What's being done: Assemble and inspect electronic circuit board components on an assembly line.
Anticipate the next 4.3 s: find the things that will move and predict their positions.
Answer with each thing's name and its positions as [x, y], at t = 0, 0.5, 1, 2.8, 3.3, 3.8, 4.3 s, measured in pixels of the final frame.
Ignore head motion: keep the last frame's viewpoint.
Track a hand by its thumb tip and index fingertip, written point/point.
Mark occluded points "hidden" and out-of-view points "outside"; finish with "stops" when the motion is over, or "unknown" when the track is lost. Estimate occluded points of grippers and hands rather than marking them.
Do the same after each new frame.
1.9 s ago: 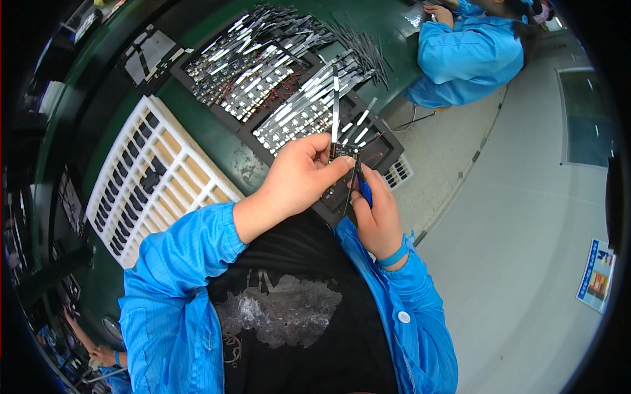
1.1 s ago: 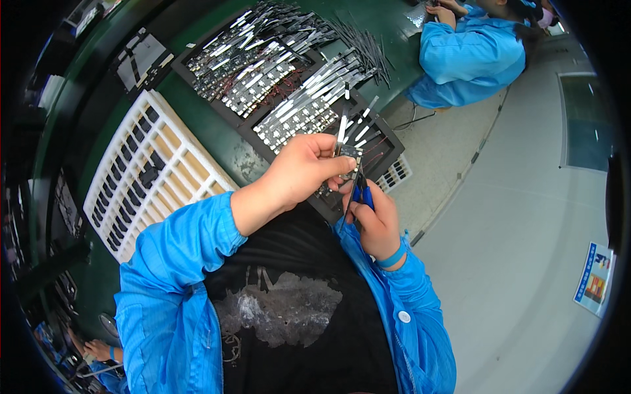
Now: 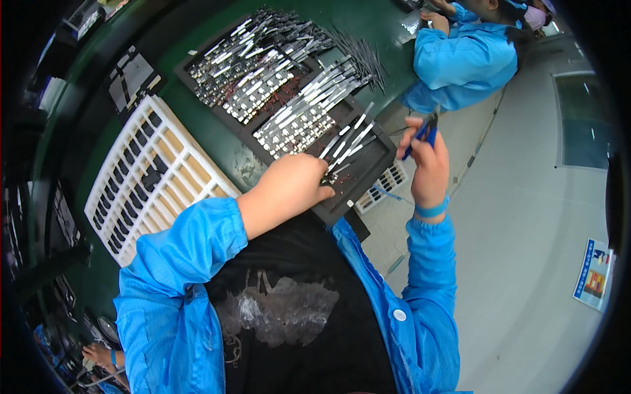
blue-handled cutting pliers: [426, 131] [381, 61] [367, 147] [358, 164] stops
bunch of circuit boards with ribbon cables: [333, 177] [333, 177] [333, 177] [318, 182] [316, 183] [318, 183] [313, 179]
left hand: [327, 192]/[318, 180] [315, 197]/[306, 180] [309, 197]/[304, 174] [246, 212]/[240, 212] [245, 216]/[239, 215] [246, 216]/[240, 216] [241, 220]/[235, 219]
right hand: [418, 140]/[410, 121] [385, 69]/[389, 64] [367, 152]/[365, 136] [346, 168]/[336, 159] [345, 168]/[334, 161] [346, 172]/[335, 162] [344, 165]/[332, 157]

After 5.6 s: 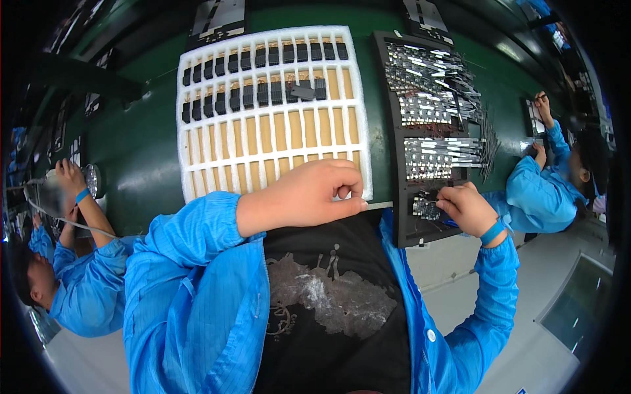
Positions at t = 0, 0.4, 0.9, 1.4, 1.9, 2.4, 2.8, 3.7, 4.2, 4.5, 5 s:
bunch of circuit boards with ribbon cables: [426, 206] [438, 198] [442, 157] [356, 110] [283, 110] [229, 129] [235, 139] [235, 148] [230, 149] [224, 150] [125, 135]
left hand: [358, 205]/[350, 199] [355, 214]/[352, 208] [387, 257]/[418, 214] [386, 190]/[377, 117] [276, 122]/[321, 120] [232, 127]/[259, 145] [244, 138]/[264, 153] [259, 165]/[264, 186] [243, 163]/[264, 173] [225, 159]/[258, 153] [140, 112]/[173, 100]
right hand: [441, 204]/[443, 204] [456, 197]/[457, 196] [461, 168]/[455, 175] [379, 136]/[367, 153] [302, 141]/[289, 147] [268, 167]/[274, 168] [264, 120]/[262, 122] [248, 140]/[248, 128] [251, 142]/[250, 140] [259, 136]/[260, 130] [306, 139]/[299, 125]

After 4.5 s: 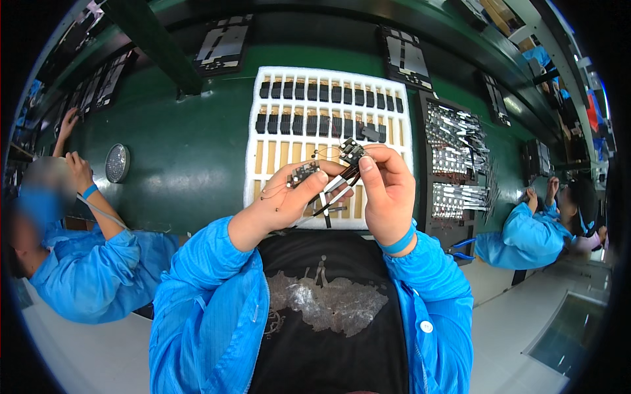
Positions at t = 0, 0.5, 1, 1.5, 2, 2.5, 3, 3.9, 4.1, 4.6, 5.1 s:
bunch of circuit boards with ribbon cables: [322, 165] [233, 121] [302, 150] [292, 161] [300, 164] [304, 164] [310, 170] [308, 162] [306, 168] [285, 150] [276, 144]
left hand: [326, 173]/[346, 174] [241, 105]/[281, 108] [276, 182]/[330, 146] [304, 186]/[319, 186] [311, 171]/[327, 189] [322, 174]/[316, 190] [333, 194]/[329, 146] [318, 179]/[322, 133] [316, 180]/[322, 182] [286, 146]/[312, 168] [289, 147]/[306, 148]
right hand: [362, 161]/[359, 157] [419, 170]/[412, 160] [339, 170]/[341, 162] [312, 165]/[314, 151] [318, 172]/[313, 153] [322, 172]/[317, 154] [323, 175]/[319, 162] [315, 176]/[305, 150] [318, 175]/[307, 148] [331, 157]/[330, 120] [369, 141]/[370, 129]

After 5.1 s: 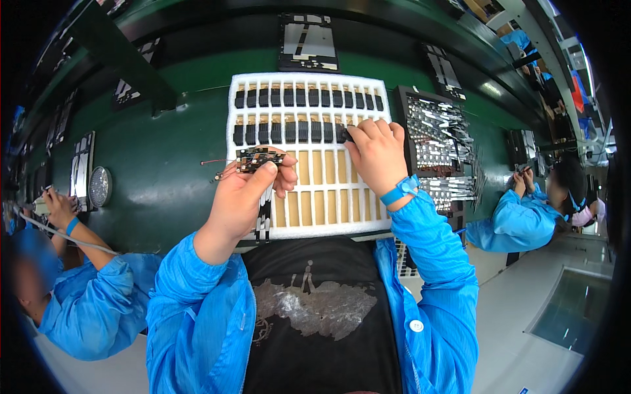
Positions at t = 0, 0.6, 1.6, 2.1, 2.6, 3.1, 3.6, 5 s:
bunch of circuit boards with ribbon cables: [258, 160] [262, 153] [273, 158] [270, 161] [272, 163] [270, 165] [269, 172] [271, 175]
small black plastic module: [345, 134] [349, 132] [344, 195] [319, 185] hidden hidden hidden [314, 203]
small circuit board with ribbon cable: hidden hidden [301, 157] [298, 161] [301, 163] [298, 163] [300, 171] [301, 178]
left hand: [272, 162]/[290, 161] [273, 155]/[291, 152] [299, 167]/[299, 161] [296, 169]/[299, 164] [301, 173]/[304, 164] [297, 173]/[302, 168] [302, 182]/[303, 170] [301, 192]/[303, 177]
right hand: [353, 144]/[353, 131] [355, 140]/[356, 135] [335, 171]/[329, 170] [327, 183]/[323, 175] [325, 185]/[324, 170] [319, 187]/[318, 173] [321, 189]/[320, 181] [322, 199]/[322, 196]

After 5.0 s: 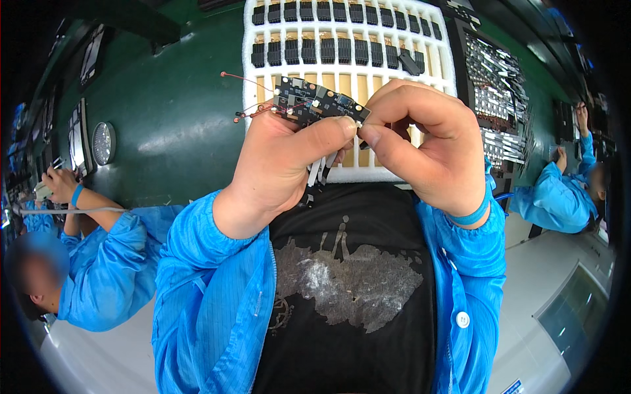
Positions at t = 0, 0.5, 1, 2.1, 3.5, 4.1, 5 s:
bunch of circuit boards with ribbon cables: [301, 100] [300, 109] [304, 111] [129, 142] [203, 122] [241, 133] [329, 109]
small black plastic module: [365, 144] [369, 155] [374, 158] outside hidden hidden hidden
small circuit board with ribbon cable: [346, 106] [348, 115] [350, 119] outside hidden hidden hidden
left hand: [345, 126]/[349, 105] [349, 132]/[350, 117] [350, 131]/[349, 120] [136, 130]/[147, 122] [197, 130]/[233, 119] [251, 129]/[272, 158] [327, 120]/[353, 126]
right hand: [376, 138]/[376, 134] [380, 143]/[377, 141] [381, 145]/[378, 143] outside [211, 47]/[214, 44] [262, 126]/[245, 117] [345, 113]/[333, 89]

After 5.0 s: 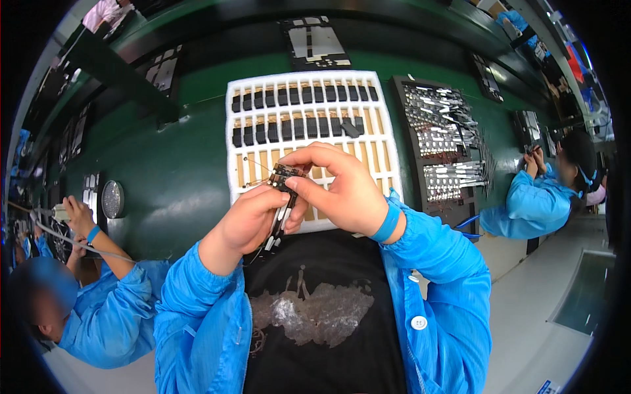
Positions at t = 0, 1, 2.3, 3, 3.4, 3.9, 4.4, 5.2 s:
bunch of circuit boards with ribbon cables: [285, 179] [265, 149] [267, 156] [271, 160] [270, 161] [269, 162] [273, 168] [272, 172]
small black plastic module: [350, 128] [348, 126] [340, 161] [348, 165] [335, 169] [337, 174] [339, 179] [334, 189]
left hand: [285, 187]/[305, 189] [273, 148]/[293, 152] [285, 154]/[295, 159] [292, 162]/[299, 166] [296, 166]/[299, 165] [294, 167]/[297, 167] [300, 173]/[301, 174] [302, 178]/[299, 179]
right hand: [296, 181]/[286, 165] [350, 134]/[354, 120] [340, 162]/[340, 143] [336, 169]/[333, 163] [331, 177]/[320, 162] [340, 177]/[327, 166] [330, 181]/[328, 174] [327, 188]/[325, 185]

